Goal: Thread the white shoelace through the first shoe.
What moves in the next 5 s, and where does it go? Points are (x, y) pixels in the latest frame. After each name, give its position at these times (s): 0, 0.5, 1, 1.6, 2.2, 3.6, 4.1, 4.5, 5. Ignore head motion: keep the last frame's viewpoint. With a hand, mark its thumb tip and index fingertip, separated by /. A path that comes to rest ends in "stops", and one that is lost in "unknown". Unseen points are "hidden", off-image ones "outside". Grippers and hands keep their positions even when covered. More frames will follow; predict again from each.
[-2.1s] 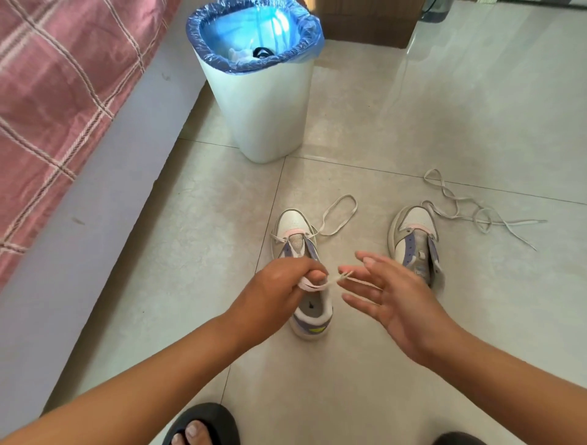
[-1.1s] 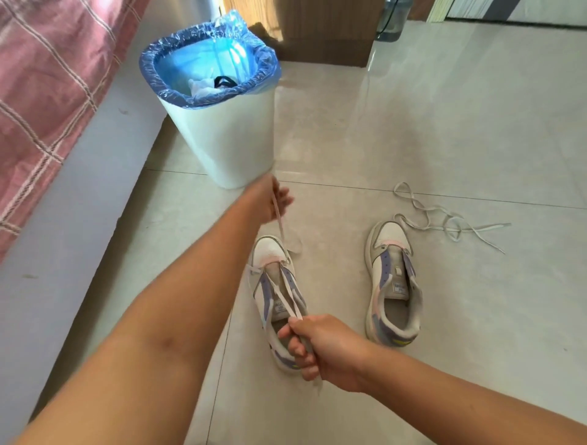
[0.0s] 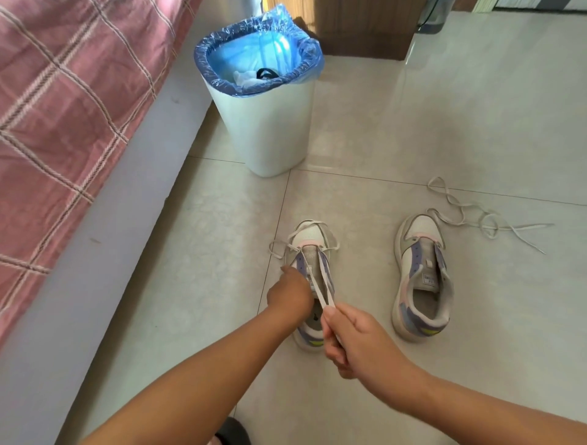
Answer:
white shoelace: (322, 294) (321, 309) (320, 326) (325, 294) (327, 287) (327, 289) (325, 294) (318, 305) (332, 304)
left hand: (294, 287)/(280, 265) (297, 289)/(277, 260) (332, 308)/(326, 312) (276, 223)/(279, 228) (304, 231)/(300, 238) (328, 212)/(320, 218) (320, 270)/(286, 243) (312, 278)/(297, 254) (299, 242)/(299, 249)

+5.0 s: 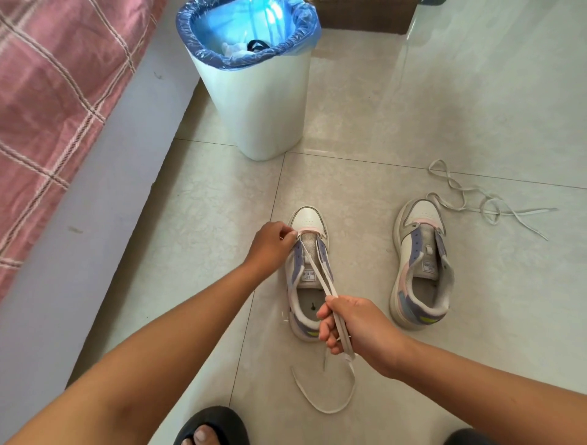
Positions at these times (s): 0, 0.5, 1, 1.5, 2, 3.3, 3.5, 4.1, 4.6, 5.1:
white and purple sneaker: (308, 273) (308, 273) (308, 273) (315, 269) (324, 271) (322, 286) stops
white shoelace: (329, 294) (331, 290) (332, 290) (324, 315) (325, 317) (333, 308) (326, 313) (326, 329) (326, 282) (312, 263)
left hand: (294, 229)/(294, 237) (303, 232)/(300, 233) (298, 236)/(289, 233) (289, 279)/(283, 270) (332, 285)/(305, 255) (315, 292)/(322, 305) (335, 298)/(327, 326) (305, 311)/(295, 302) (232, 244)/(231, 261) (225, 280)/(218, 289)
right hand: (326, 296)/(317, 315) (326, 291)/(319, 308) (329, 297)/(320, 310) (318, 321)/(308, 341) (314, 308)/(297, 327) (319, 332)/(302, 339) (315, 343)/(299, 351) (352, 322)/(345, 322) (374, 314)/(374, 319) (336, 262)/(329, 254)

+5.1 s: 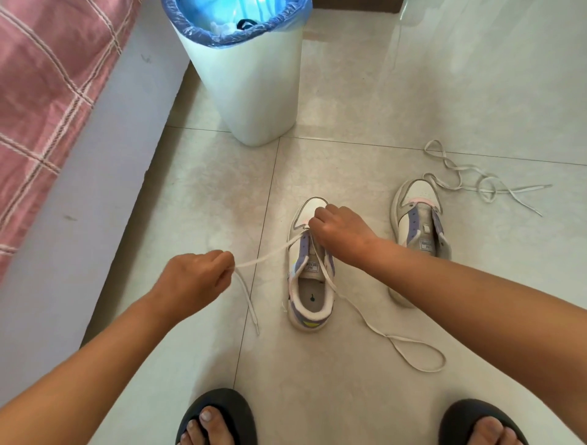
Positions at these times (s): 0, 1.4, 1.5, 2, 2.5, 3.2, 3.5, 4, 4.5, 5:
white and purple sneaker: (311, 264) (314, 264) (315, 265) (319, 267) (319, 265) (324, 260) stops
white shoelace: (310, 244) (321, 246) (321, 247) (325, 253) (316, 237) (326, 226) (332, 223) (317, 224) (323, 222) (333, 251)
left hand: (224, 264)/(217, 273) (321, 233)/(307, 241) (320, 232)/(305, 240) (321, 241)/(311, 250) (292, 232)/(291, 248) (214, 242)/(217, 258) (180, 271)/(182, 283) (265, 235)/(270, 235) (317, 226)/(312, 222) (321, 227)/(319, 226)
right hand: (334, 244)/(327, 236) (333, 233)/(337, 235) (336, 233)/(338, 236) (337, 227)/(336, 231) (329, 229)/(326, 218) (369, 201)/(367, 202) (371, 194)/(369, 196) (330, 205)/(330, 203) (333, 230)/(330, 232) (328, 229)/(327, 228)

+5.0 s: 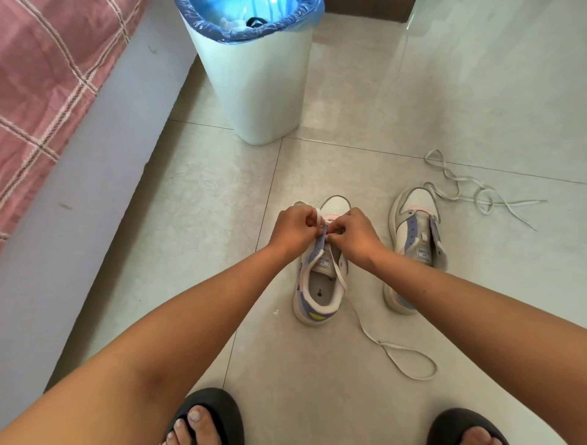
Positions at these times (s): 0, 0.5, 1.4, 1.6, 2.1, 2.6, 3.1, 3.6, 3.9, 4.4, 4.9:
white and purple sneaker: (322, 261) (324, 261) (304, 253) (302, 254) (302, 254) (302, 254) (304, 256) (304, 256) (305, 259) (306, 260) (300, 263)
white shoelace: (331, 254) (311, 222) (314, 254) (319, 268) (292, 215) (296, 220) (309, 251) (311, 252) (316, 268) (313, 277) (317, 265)
left hand: (320, 230)/(318, 228) (320, 265)/(308, 237) (295, 237)/(282, 236) (282, 226)/(282, 214) (282, 193)/(286, 194) (293, 260)/(280, 253) (294, 223)/(283, 211) (300, 227)/(287, 223) (300, 261)/(281, 243) (297, 256)/(281, 254) (292, 263)/(279, 265)
right hand: (326, 232)/(325, 231) (328, 230)/(328, 232) (325, 255)/(324, 249) (307, 235)/(312, 232) (308, 235)/(307, 225) (308, 237)/(309, 234) (312, 275)/(313, 268) (318, 288)/(321, 283) (323, 298)/(326, 296) (311, 329)/(316, 326) (322, 271)/(329, 282)

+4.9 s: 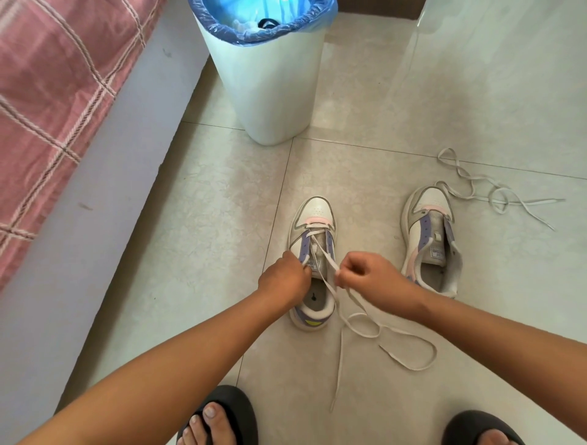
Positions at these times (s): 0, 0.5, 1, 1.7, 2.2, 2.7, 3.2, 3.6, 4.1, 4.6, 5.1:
white and purple sneaker: (313, 262) (305, 270) (298, 272) (293, 276) (293, 276) (293, 276) (293, 276) (293, 276) (293, 276) (258, 268) (260, 266)
white shoelace: (330, 264) (326, 252) (309, 246) (362, 194) (309, 208) (328, 187) (321, 180) (294, 181) (312, 199) (276, 228) (270, 230)
left hand: (304, 263)/(291, 264) (295, 270)/(282, 274) (285, 273)/(273, 280) (347, 185)/(344, 215) (334, 182)/(332, 207) (328, 184)/(331, 212) (280, 177)/(285, 204) (259, 176)/(261, 201) (301, 145)/(298, 161) (261, 242)/(267, 240) (262, 240)/(264, 236)
right hand: (335, 271)/(342, 282) (335, 248)/(340, 250) (310, 239)/(317, 248) (371, 177)/(388, 206) (334, 215)/(335, 187) (342, 176)/(339, 175) (408, 169)/(401, 174) (418, 177)/(414, 185) (334, 241)/(335, 238) (272, 234)/(281, 225) (267, 236)/(273, 229)

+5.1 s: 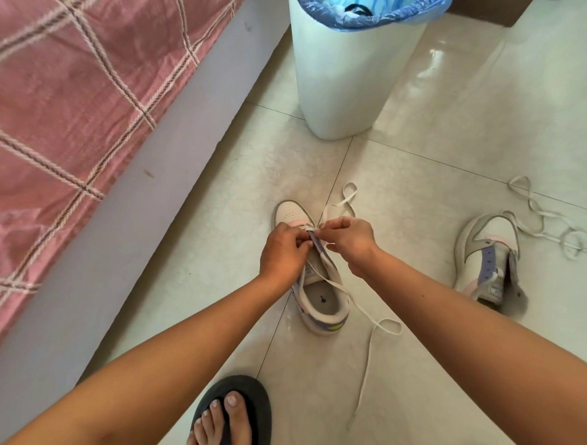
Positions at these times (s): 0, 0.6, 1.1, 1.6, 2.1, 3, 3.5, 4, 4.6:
white and purple sneaker: (312, 268) (356, 266) (363, 269) (368, 269) (363, 269) (369, 272) (364, 274) stops
white shoelace: (319, 229) (359, 230) (343, 247) (361, 238) (373, 235) (373, 241) (374, 248) (367, 245) (368, 246)
left hand: (309, 238)/(310, 234) (338, 224)/(340, 229) (236, 282)/(228, 289) (345, 236)/(341, 231) (358, 241)/(355, 240) (349, 254)/(343, 255) (368, 244)/(359, 236) (355, 248)/(339, 252) (356, 241)/(344, 254)
right hand: (314, 235)/(322, 229) (368, 261)/(384, 255) (360, 266)/(369, 266) (378, 238)/(378, 239) (392, 226)/(394, 221) (392, 226)/(400, 236) (373, 253)/(385, 254) (379, 238)/(382, 209) (369, 264)/(390, 255)

